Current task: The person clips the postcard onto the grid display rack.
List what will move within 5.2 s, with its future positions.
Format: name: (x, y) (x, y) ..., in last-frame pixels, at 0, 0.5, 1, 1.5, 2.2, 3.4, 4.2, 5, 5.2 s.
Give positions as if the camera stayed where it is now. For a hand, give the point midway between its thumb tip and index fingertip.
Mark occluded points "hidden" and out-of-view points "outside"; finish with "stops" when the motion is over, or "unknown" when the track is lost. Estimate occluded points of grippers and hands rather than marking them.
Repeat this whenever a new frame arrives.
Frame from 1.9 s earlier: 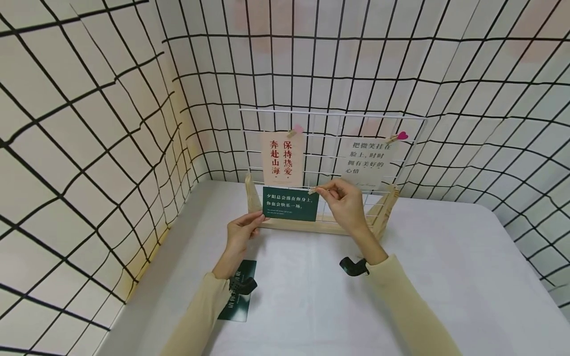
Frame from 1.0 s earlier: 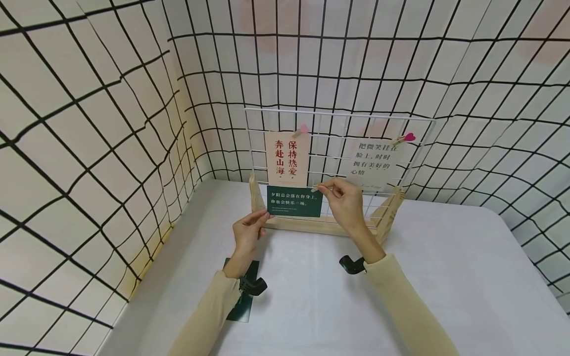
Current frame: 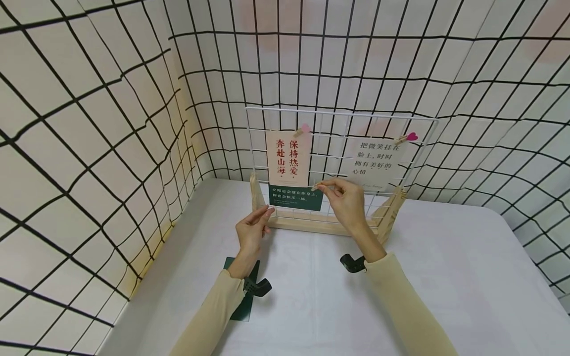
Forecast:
dark green postcard with large text: (243, 292) (243, 292) (243, 292) (243, 292) (243, 292) (279, 286) (290, 285) (296, 286) (297, 284)
left hand: (274, 208) (274, 209) (268, 220) (249, 240) (234, 260) (272, 256) (283, 253) (291, 297) (292, 298)
right hand: (322, 185) (325, 184) (345, 205) (368, 240) (372, 260) stops

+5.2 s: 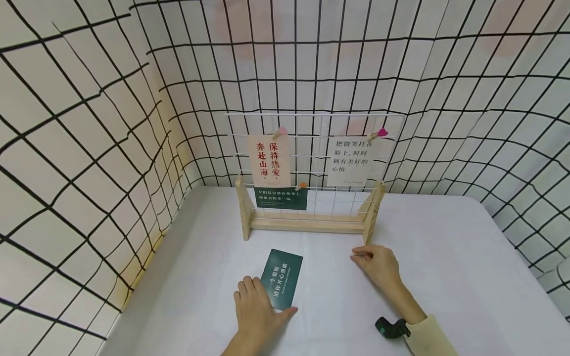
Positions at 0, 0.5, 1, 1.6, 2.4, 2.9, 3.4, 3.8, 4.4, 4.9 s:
dark green postcard with large text: (280, 279) (292, 278) (298, 280) (298, 279) (303, 281) (307, 279) (307, 279) (308, 279) (306, 279) (310, 269)
wooden clothespin with pale heart: (360, 255) (362, 255) (366, 256) (368, 254) (354, 249) (346, 252) (331, 263) (327, 267) (328, 268) (334, 261)
left hand: (282, 296) (287, 291) (288, 286) (289, 291) (291, 285) (294, 278) stops
right hand: (355, 254) (357, 255) (359, 254) (362, 251) (360, 250) (352, 253) (339, 262) (335, 266) (336, 266) (342, 259)

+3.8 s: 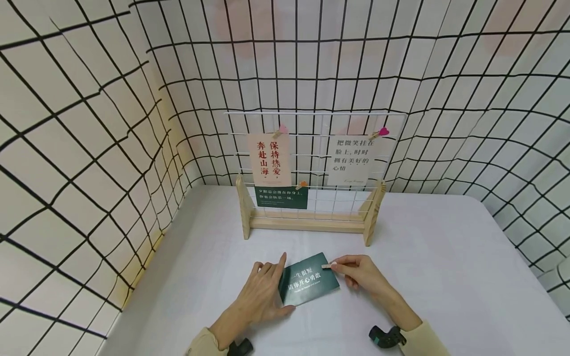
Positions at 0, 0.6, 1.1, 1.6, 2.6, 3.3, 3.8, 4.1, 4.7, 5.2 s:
dark green postcard with large text: (308, 279) (307, 278) (311, 268) (311, 265) (324, 223) (339, 205) (341, 203) stops
wooden clothespin with pale heart: (328, 266) (328, 267) (334, 260) (335, 259) (363, 240) (369, 239) (374, 214) (380, 196) (368, 189) (364, 187)
left hand: (294, 280) (293, 277) (293, 277) (294, 268) (308, 221) (322, 207) (324, 204) (324, 203) stops
right hand: (336, 266) (336, 266) (343, 259) (343, 258) (371, 244) (376, 241) (383, 218) (390, 197) (377, 189) (373, 187)

